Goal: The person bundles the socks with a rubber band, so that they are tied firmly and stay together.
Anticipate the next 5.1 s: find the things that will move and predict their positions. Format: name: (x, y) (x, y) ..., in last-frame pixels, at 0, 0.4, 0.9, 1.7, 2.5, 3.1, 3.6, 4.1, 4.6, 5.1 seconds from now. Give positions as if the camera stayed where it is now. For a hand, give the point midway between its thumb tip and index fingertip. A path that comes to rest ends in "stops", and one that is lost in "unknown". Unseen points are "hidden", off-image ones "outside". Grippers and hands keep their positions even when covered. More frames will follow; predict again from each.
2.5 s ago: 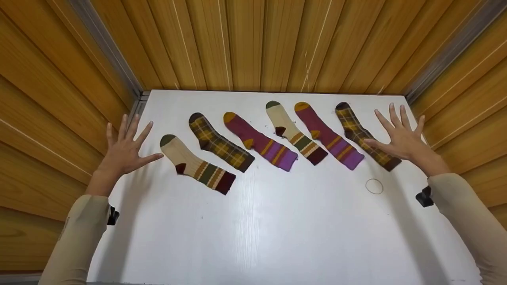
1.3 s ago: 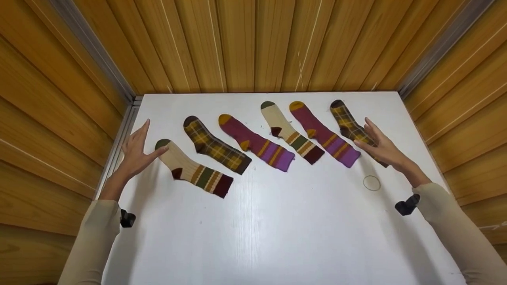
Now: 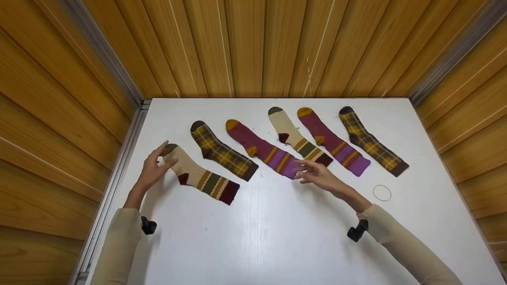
beige striped sock: (199, 177) (199, 177) (199, 177) (200, 178) (223, 185) (259, 197) (270, 198) stops
left hand: (176, 152) (172, 151) (168, 151) (172, 154) (188, 165) (219, 188) (230, 188) (232, 191) (233, 195) (233, 190)
right hand: (300, 170) (269, 183) (242, 186) (239, 192) (266, 186) (306, 189) (320, 191) (317, 196) (318, 197) (322, 195)

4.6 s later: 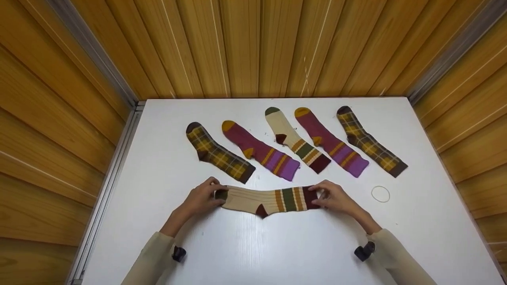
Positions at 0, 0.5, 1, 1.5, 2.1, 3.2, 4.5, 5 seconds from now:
beige striped sock: (293, 140) (293, 140) (293, 140) (293, 140) (292, 143) (296, 149) (301, 146) (298, 153)
left hand: (230, 198) (230, 193) (248, 155) (279, 129) (286, 138) (273, 128) (272, 119) (261, 129)
right hand: (316, 199) (320, 197) (327, 187) (331, 171) (329, 170) (334, 171) (350, 160) (353, 161)

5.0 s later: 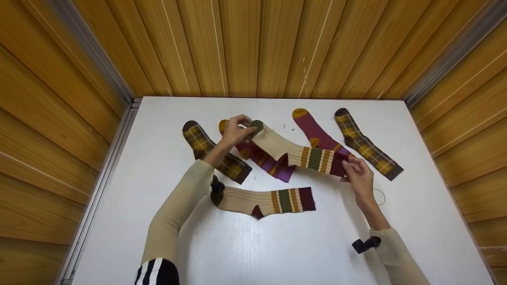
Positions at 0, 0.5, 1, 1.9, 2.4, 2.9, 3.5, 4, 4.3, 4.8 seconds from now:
beige striped sock: (295, 154) (282, 169) (272, 190) (264, 202) stops
left hand: (259, 129) (241, 148) (231, 169) (220, 196) (218, 196) (216, 197) (216, 197) (214, 186) (219, 158) (227, 129)
right hand: (349, 163) (338, 172) (326, 188) (314, 194) (312, 197) (309, 197) (309, 196) (312, 189) (309, 177) (299, 167)

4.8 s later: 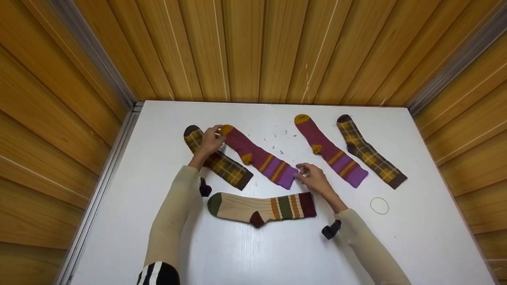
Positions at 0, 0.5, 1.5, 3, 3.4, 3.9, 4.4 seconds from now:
maroon and purple sock: (257, 157) (258, 157) (269, 162) (265, 208) stops
left hand: (228, 134) (230, 132) (239, 137) (218, 204) (220, 200) (223, 207) (235, 178)
right hand: (300, 173) (296, 176) (312, 170) (316, 202) (316, 200) (314, 206) (331, 205)

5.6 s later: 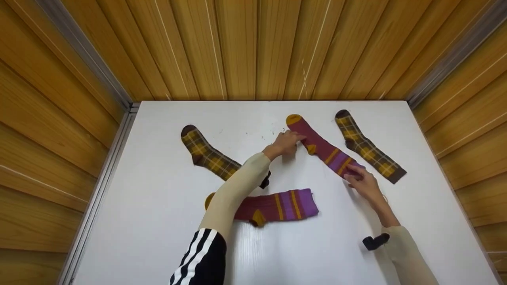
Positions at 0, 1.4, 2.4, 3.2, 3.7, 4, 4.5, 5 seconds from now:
maroon and purple sock: (322, 149) (303, 163) (298, 162) (277, 189) (264, 207) stops
left hand: (305, 144) (266, 143) (261, 144) (233, 175) (218, 200) (215, 203) (217, 200) (220, 202)
right hand: (351, 173) (350, 175) (350, 168) (330, 187) (317, 203) (317, 200) (316, 200) (313, 206)

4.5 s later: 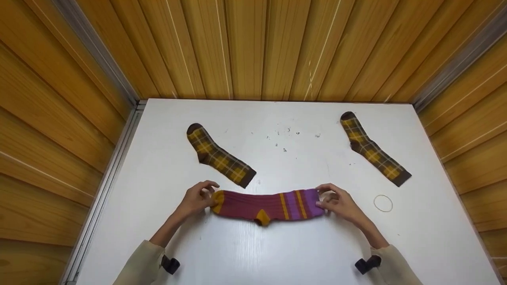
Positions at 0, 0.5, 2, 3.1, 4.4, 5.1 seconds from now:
brown and yellow plaid sock: (217, 157) (217, 157) (217, 157) (236, 168) (254, 168) (268, 180)
left hand: (222, 198) (225, 200) (203, 139) (210, 153) (221, 149) (226, 165)
right hand: (321, 200) (318, 206) (257, 172) (284, 174) (299, 167) (322, 181)

